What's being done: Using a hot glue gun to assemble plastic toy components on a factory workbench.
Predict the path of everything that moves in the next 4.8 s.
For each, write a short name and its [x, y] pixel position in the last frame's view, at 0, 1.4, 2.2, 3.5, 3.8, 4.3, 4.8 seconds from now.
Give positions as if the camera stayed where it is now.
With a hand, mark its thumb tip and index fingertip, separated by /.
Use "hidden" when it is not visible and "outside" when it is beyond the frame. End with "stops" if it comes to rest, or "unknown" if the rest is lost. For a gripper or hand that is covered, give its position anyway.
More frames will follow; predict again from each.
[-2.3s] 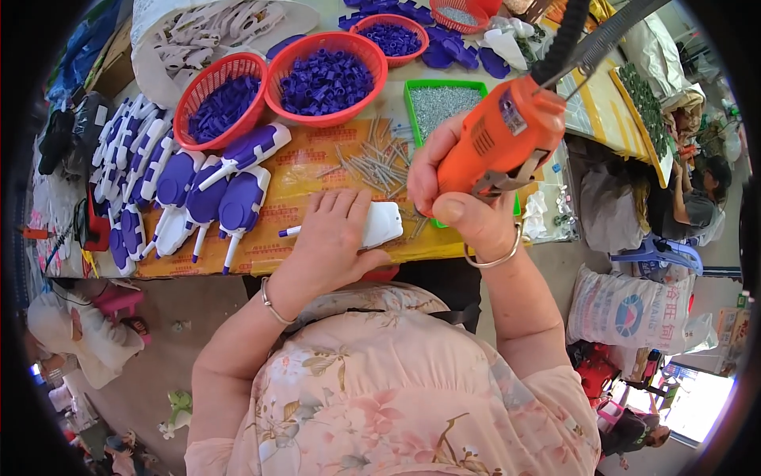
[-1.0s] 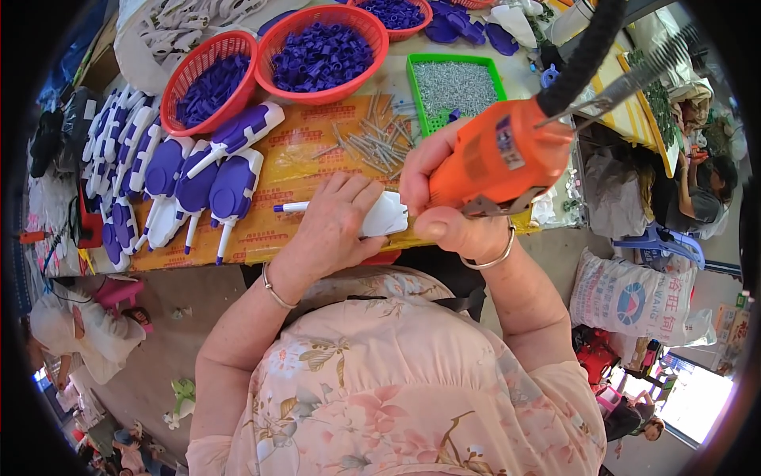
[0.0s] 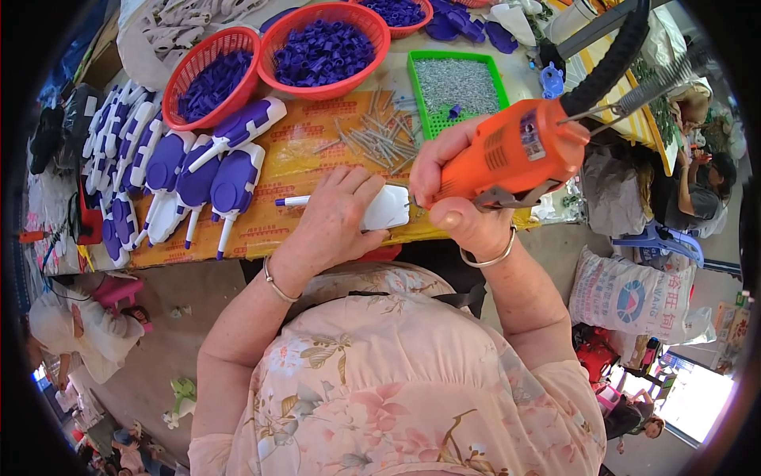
orange electric screwdriver: [511, 155] [527, 146] [559, 120] [500, 155] [492, 141] [517, 125] [436, 136]
left hand: [378, 229]/[383, 186] [377, 230]/[382, 186] [411, 173]/[412, 171] [430, 163]/[451, 107] [416, 145]/[449, 124] [342, 195]/[335, 150] [362, 236]/[346, 189]
right hand: [421, 227]/[446, 160] [437, 194]/[453, 150] [514, 169]/[490, 124] [572, 202]/[437, 113] [559, 205]/[426, 185] [626, 219]/[447, 124] [416, 262]/[359, 147]

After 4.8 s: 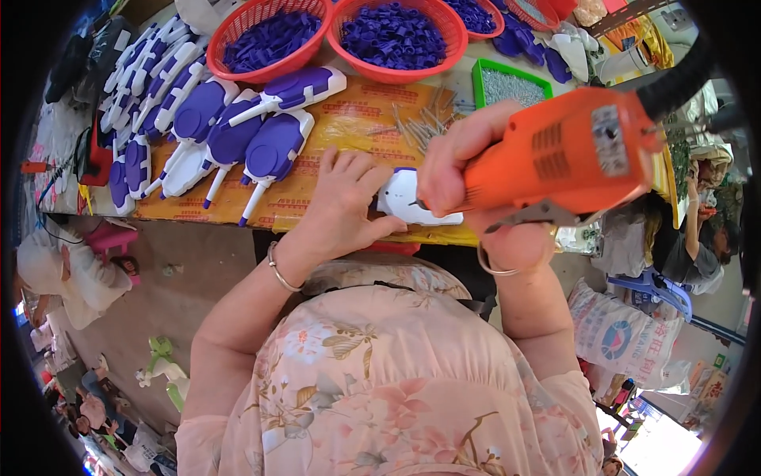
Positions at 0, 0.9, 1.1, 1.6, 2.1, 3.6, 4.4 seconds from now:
orange electric screwdriver: [553, 161] [506, 174] [493, 178] [502, 191] [514, 171] [568, 160] [513, 141]
left hand: [396, 228]/[392, 179] [414, 226]/[403, 190] [414, 225]/[404, 192] [415, 224]/[404, 191] [414, 223]/[402, 187] [492, 202]/[556, 151] [417, 222]/[420, 175]
right hand: [525, 271]/[459, 144] [451, 274]/[434, 157] [431, 272]/[422, 164] [443, 282]/[432, 172] [471, 258]/[445, 141] [621, 202]/[483, 138] [487, 235]/[433, 143]

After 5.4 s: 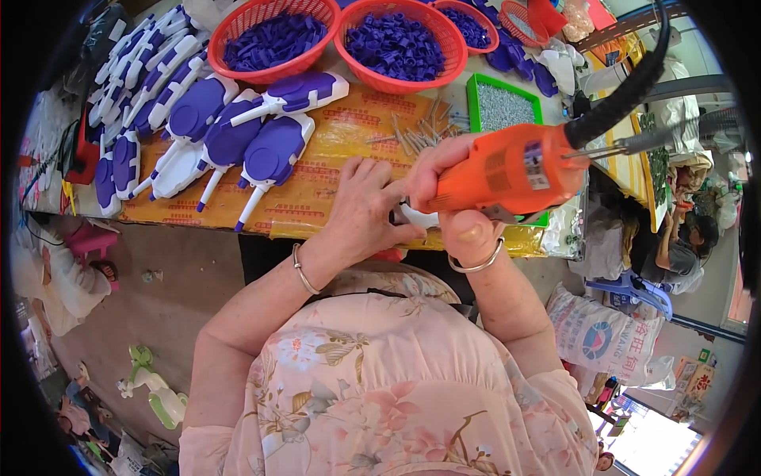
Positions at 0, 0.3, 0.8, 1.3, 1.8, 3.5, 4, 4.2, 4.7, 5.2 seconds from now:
orange electric screwdriver: [505, 173] [486, 178] [549, 179] [535, 176] [484, 170] [512, 26] stops
white and purple toy body: [416, 212] [415, 216] [423, 205] [414, 204] [404, 214] [384, 193] [379, 190] [390, 183] [359, 173] [347, 192]
white battery cover: [428, 218] [434, 217] [444, 216] [441, 218] hidden [434, 199] [415, 197] [422, 193] [414, 201] [421, 191]
green battery: hidden hidden hidden hidden hidden hidden hidden hidden [369, 166] [368, 200]
left hand: [415, 229]/[415, 190] [415, 227]/[411, 188] [410, 231]/[413, 184] [394, 222]/[404, 186] [399, 220]/[408, 191] [360, 200]/[366, 153] [330, 226]/[329, 191] [348, 223]/[338, 181] [343, 178]/[347, 135] [317, 192]/[358, 140]
right hand: [465, 232]/[432, 171] [432, 238]/[416, 188] [527, 251]/[485, 149] [521, 251]/[465, 158] [424, 233]/[413, 190] [515, 190]/[565, 165] [400, 223]/[403, 169] [402, 220]/[413, 169] [393, 225]/[409, 179] [412, 207]/[432, 172]

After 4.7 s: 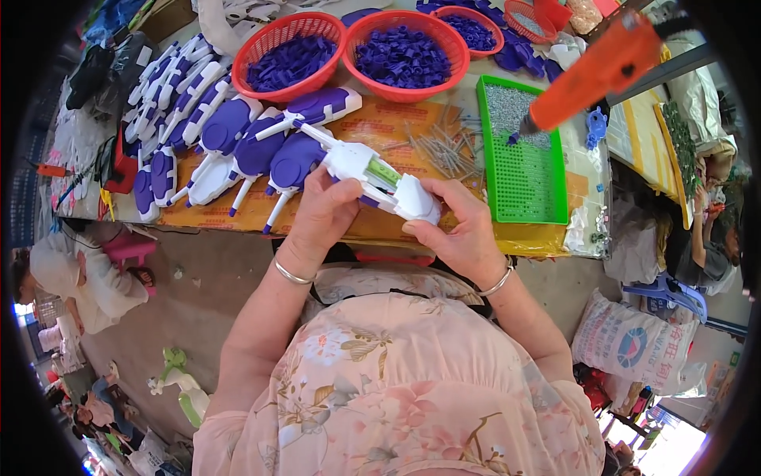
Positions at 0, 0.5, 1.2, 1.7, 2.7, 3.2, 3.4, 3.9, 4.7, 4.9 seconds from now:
white and purple toy body: [375, 178] [363, 196] [387, 192] [387, 202] [388, 205] [393, 207] stops
white battery cover: [413, 198] [426, 190] [433, 177] stops
green battery: [383, 171] [382, 203] [404, 202] [407, 201] [403, 199] [403, 200] [403, 200] [406, 201] [412, 208] [441, 201]
left hand: [357, 183]/[363, 144] [334, 196]/[372, 149] [373, 219]/[387, 152] [382, 194]/[379, 171] [370, 231]/[363, 178] [382, 234]/[386, 184] [383, 234]/[386, 185] [382, 234]/[387, 185] [389, 232]/[382, 187] [390, 234]/[383, 188]
right hand: [409, 226]/[422, 182] [429, 210]/[445, 175] [387, 238]/[411, 178] [516, 190]/[576, 162] [417, 214]/[424, 205] [425, 219]/[427, 214] [426, 221]/[428, 214] [416, 223]/[425, 208] [417, 222]/[417, 196] [438, 213]/[444, 182]

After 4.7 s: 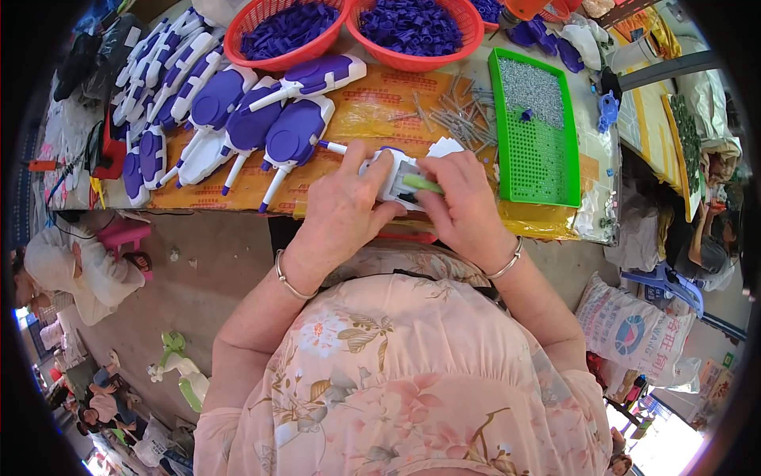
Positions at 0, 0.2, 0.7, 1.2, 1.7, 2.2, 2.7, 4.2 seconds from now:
orange electric screwdriver: [523, 6] [523, 6] [523, 6] [589, 72] [549, 98] [542, 113] [527, 120] [540, 122]
white and purple toy body: [401, 181] [406, 181] [406, 180] [420, 188] [428, 192] stops
green battery: [423, 183] [456, 177] [476, 194] stops
left hand: [394, 209]/[388, 160] [396, 211]/[389, 161] [391, 207]/[392, 155] [400, 213]/[409, 161] [408, 218]/[421, 169] [412, 217]/[423, 169] [416, 218]/[424, 171] [420, 220]/[426, 169]
right hand: [425, 198]/[425, 170] [447, 190]/[455, 156] [604, 120]/[652, 104] [606, 105]/[547, 36] [520, 158]/[493, 101] [474, 158]/[482, 128] [442, 163]/[462, 137] [459, 170]/[478, 135]

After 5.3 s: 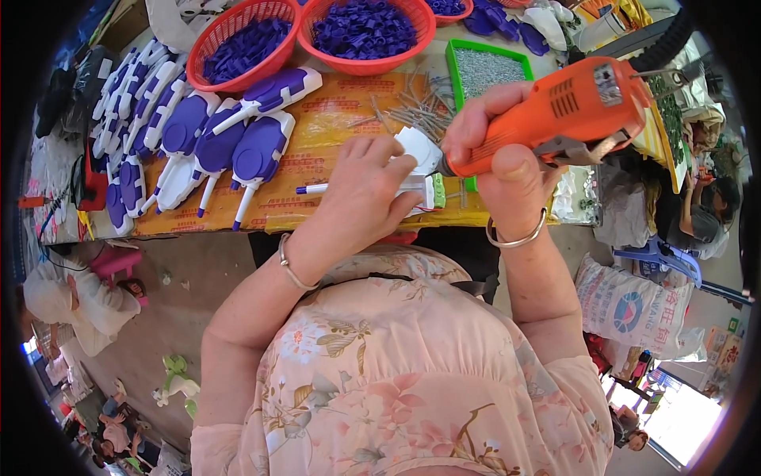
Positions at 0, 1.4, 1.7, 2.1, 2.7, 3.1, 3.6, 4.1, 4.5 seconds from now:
orange electric screwdriver: [553, 117] [551, 166] [534, 167] [516, 174] [512, 183] [527, 173] [587, 143] [579, 110] [479, 1]
left hand: [411, 198]/[412, 167] [398, 223]/[414, 200] [394, 221]/[400, 207] [395, 223]/[400, 206] [400, 221]/[410, 198] [399, 220]/[405, 201] [432, 199]/[431, 179] [362, 144]/[363, 133] [312, 219]/[311, 213]
right hand: [495, 162]/[487, 112] [473, 221]/[478, 146] [457, 218]/[463, 152] [430, 245]/[445, 163] [420, 232]/[440, 168] [447, 221]/[456, 155] [549, 193]/[519, 128] [530, 154]/[568, 102] [388, 229]/[381, 165]

